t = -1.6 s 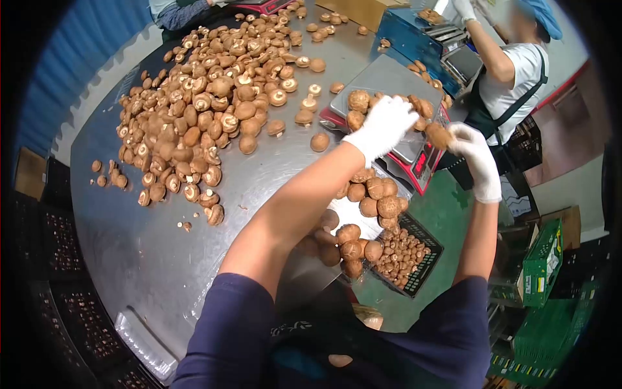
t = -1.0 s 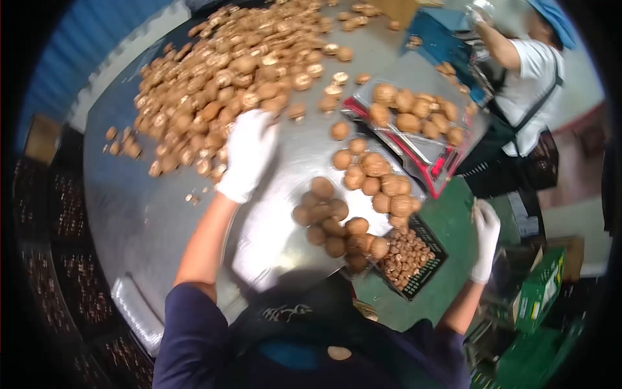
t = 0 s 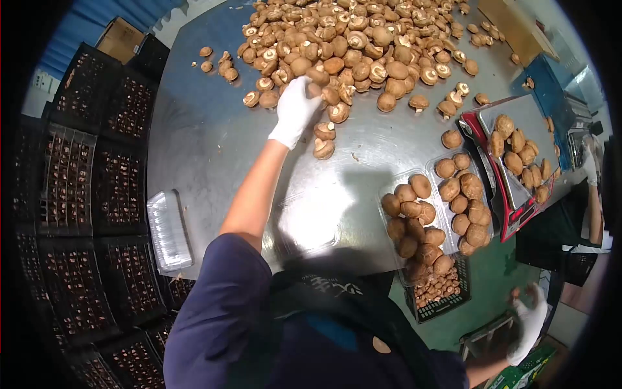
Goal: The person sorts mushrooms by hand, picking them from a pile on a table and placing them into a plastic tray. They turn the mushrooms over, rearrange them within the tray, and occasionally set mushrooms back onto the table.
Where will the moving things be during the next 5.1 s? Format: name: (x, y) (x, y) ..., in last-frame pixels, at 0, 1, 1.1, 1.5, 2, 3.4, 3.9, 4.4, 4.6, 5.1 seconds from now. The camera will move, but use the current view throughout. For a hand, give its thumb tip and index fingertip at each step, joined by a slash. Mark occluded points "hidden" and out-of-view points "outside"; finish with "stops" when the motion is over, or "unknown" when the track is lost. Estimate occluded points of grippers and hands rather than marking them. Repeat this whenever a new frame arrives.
clear plastic tray: (311, 222) hidden hidden hidden hidden (285, 233) (268, 233) stops
brown mushroom: (313, 89) (401, 69) (448, 75) (552, 160) hidden hidden hidden hidden hidden hidden
brown mushroom: hidden hidden hidden (401, 126) (531, 212) hidden hidden hidden hidden hidden
brown mushroom: hidden hidden hidden hidden hidden (309, 117) (309, 117) (309, 117) (310, 117) (256, 196)
left hand: (315, 94)/(309, 80) (393, 54)/(407, 56) (445, 60)/(455, 63) (549, 166)/(554, 152) (520, 122)/(519, 115) (176, 234)/(167, 228) (177, 238)/(173, 236) (230, 186)/(228, 172) (298, 126)/(303, 111) (251, 199)/(253, 185)
right hand: (523, 297)/(529, 283) (381, 104)/(384, 98) (385, 94)/(385, 86) (407, 145)/(419, 127) (540, 223)/(528, 197) (289, 251)/(287, 234) (308, 258)/(305, 226) (307, 183)/(318, 153) (319, 155)/(334, 137) (349, 149)/(321, 151)

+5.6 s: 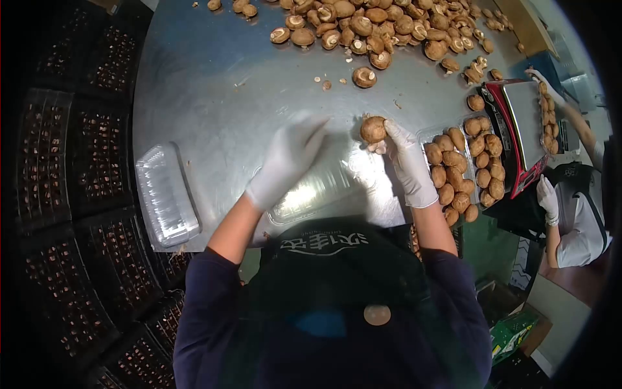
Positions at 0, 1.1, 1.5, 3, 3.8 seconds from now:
brown mushroom: (374, 129) (394, 127) (305, 169) hidden (328, 170)
brown mushroom: (364, 77) (374, 78) (315, 86) hidden hidden
bunch of brown mushrooms: hidden hidden hidden (361, 24) (325, 53)
left hand: (322, 130)/(326, 118) (371, 76)/(375, 66) (306, 80)/(316, 77) outside (313, 48)/(310, 33)
right hand: (389, 118)/(371, 122) (406, 114)/(385, 107) (309, 182)/(305, 153) (424, 15)/(436, 10) (343, 52)/(343, 23)

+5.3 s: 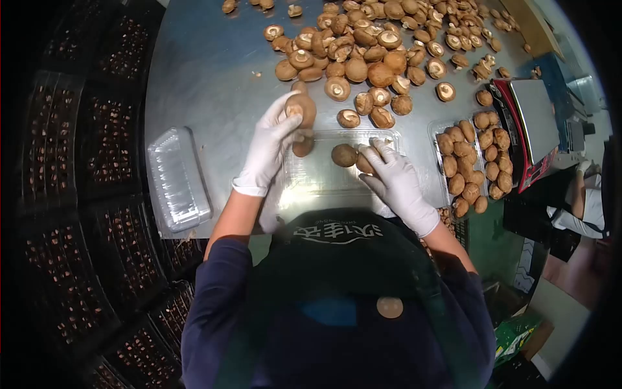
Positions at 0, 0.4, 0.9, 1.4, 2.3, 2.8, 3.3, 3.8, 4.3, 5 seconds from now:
brown mushroom: (300, 110) (308, 138) (323, 146) (318, 151) (309, 151) (309, 151) (319, 149) stops
brown mushroom: (299, 88) (299, 88) (299, 88) (299, 88) (290, 101) (297, 177) stops
brown mushroom: hidden hidden hidden hidden hidden hidden hidden hidden (302, 65) (323, 181)
brown mushroom: hidden hidden hidden hidden hidden hidden hidden hidden (365, 108) (386, 148)
left hand: (300, 116)/(300, 96) (307, 149)/(303, 130) (326, 163)/(320, 143) (315, 165)/(310, 137) (299, 109)/(290, 93) (306, 182)/(293, 163) (321, 161)/(319, 135) (300, 163)/(297, 139) (313, 87)/(314, 70) (324, 186)/(327, 171)
right hand: (369, 171)/(369, 144) (390, 121)/(397, 110) (384, 176)/(391, 153) (421, 211)/(424, 184) (376, 150)/(375, 143) (336, 95)/(334, 78) (369, 109)/(367, 98) (348, 104)/(347, 83) (421, 178)/(422, 155) (382, 161)/(385, 138)

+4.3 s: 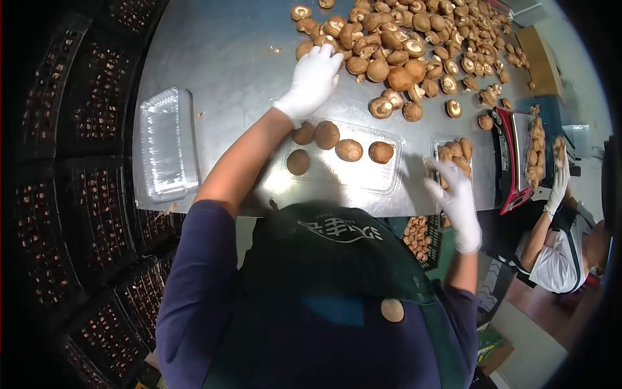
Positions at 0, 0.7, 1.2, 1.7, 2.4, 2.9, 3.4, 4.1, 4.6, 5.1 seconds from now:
brown mushroom: (328, 51) (328, 171) (327, 164) stops
brown mushroom: (381, 107) (398, 150) (347, 170) stops
brown mushroom: hidden (394, 101) (394, 101) (394, 96) (371, 177) stops
brown mushroom: hidden (380, 72) (380, 72) (379, 102) (377, 141) stops
large orange-brown mushroom: (400, 79) (400, 79) (400, 79) (400, 79) (400, 79) (393, 98) (383, 122) (390, 171) (380, 167) (371, 164)
brown mushroom: (412, 111) (412, 111) (412, 111) (412, 111) (412, 111) (413, 111) (420, 168) (414, 176) (432, 189) (425, 181)
left hand: (334, 75)/(339, 59) (328, 176)/(334, 161) (313, 148)/(315, 129) (376, 75)/(385, 61) (372, 151)/(381, 130) (388, 107)/(393, 96) (380, 117)/(384, 109) (409, 180)/(409, 169) (422, 170)/(422, 175) (394, 221)/(398, 222)
right hand: (424, 184)/(429, 162) (392, 161)/(400, 140) (346, 185)/(344, 172) (393, 107)/(400, 92) (376, 180)/(378, 166) (409, 119)/(423, 104) (412, 175)/(422, 154) (403, 186)/(420, 164) (421, 203)/(436, 179) (419, 190)/(433, 170)

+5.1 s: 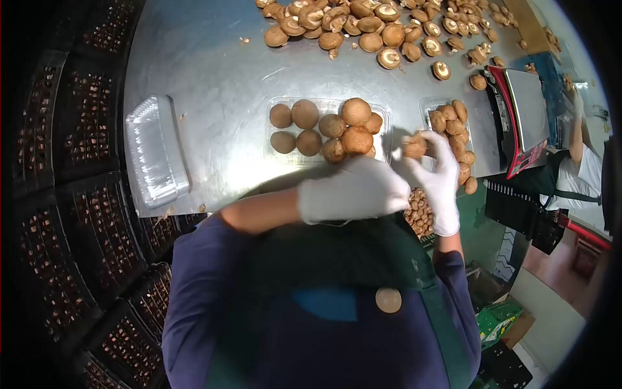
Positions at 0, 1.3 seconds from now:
brown mushroom: (414, 147) (375, 138)
left hand: (386, 194)/(391, 195) (285, 98)/(280, 70)
right hand: (411, 159)/(423, 135) (321, 27)/(330, 6)

